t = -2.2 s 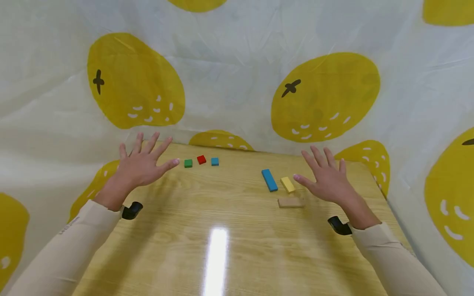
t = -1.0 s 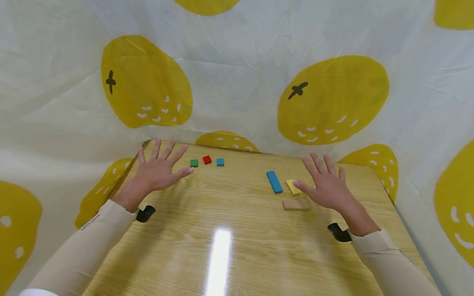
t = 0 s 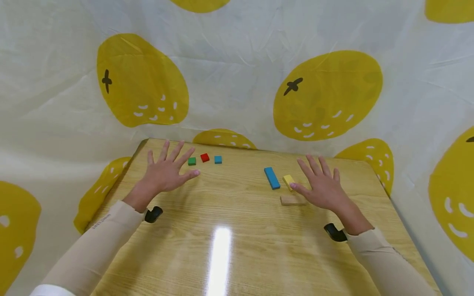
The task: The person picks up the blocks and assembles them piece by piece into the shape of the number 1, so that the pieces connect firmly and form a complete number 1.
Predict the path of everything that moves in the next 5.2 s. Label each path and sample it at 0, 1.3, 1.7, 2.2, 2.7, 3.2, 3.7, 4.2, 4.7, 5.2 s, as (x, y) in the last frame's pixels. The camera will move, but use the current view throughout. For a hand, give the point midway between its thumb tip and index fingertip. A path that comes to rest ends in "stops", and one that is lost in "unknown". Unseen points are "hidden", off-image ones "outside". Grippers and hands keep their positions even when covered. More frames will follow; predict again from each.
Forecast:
left hand: (200, 160) (224, 167) unknown

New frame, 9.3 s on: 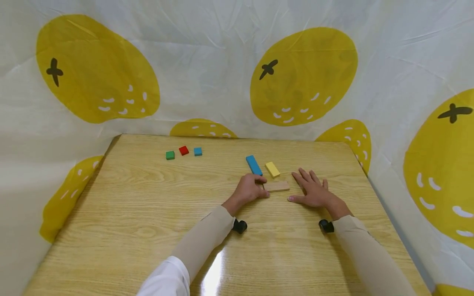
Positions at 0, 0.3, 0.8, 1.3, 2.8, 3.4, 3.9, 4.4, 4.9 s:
long natural wood block: (276, 187) (276, 187) (277, 190) (274, 189) (257, 191) (246, 193) (239, 195) (235, 196) (231, 196)
left hand: (273, 189) (274, 190) (274, 192) (270, 191) (252, 193) (241, 196) (235, 198) (230, 199) (226, 198)

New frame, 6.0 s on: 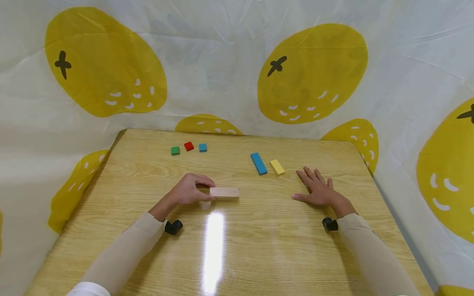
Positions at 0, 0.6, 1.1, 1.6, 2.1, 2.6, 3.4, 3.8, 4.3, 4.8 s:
long natural wood block: (224, 192) (222, 196) (223, 199) stops
left hand: (220, 195) (218, 199) (218, 201) stops

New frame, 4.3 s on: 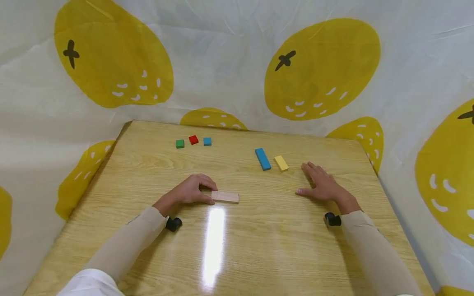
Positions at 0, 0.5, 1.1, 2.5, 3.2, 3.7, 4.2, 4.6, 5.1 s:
right hand: (305, 178) (299, 173) (292, 166) (286, 164) (287, 167) (287, 168) (285, 169) (283, 169) (279, 170)

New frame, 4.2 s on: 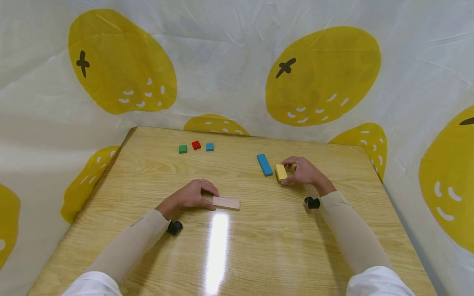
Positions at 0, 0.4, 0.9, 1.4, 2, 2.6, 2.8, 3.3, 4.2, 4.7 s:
yellow rectangular block: (281, 172) (279, 172) (276, 173) (271, 174) (267, 176) (262, 179) (260, 179) (259, 180) (253, 182) (249, 183)
right hand: (286, 174) (284, 174) (281, 175) (277, 176) (271, 179) (266, 180) (265, 181) (264, 182) (258, 183) (254, 186)

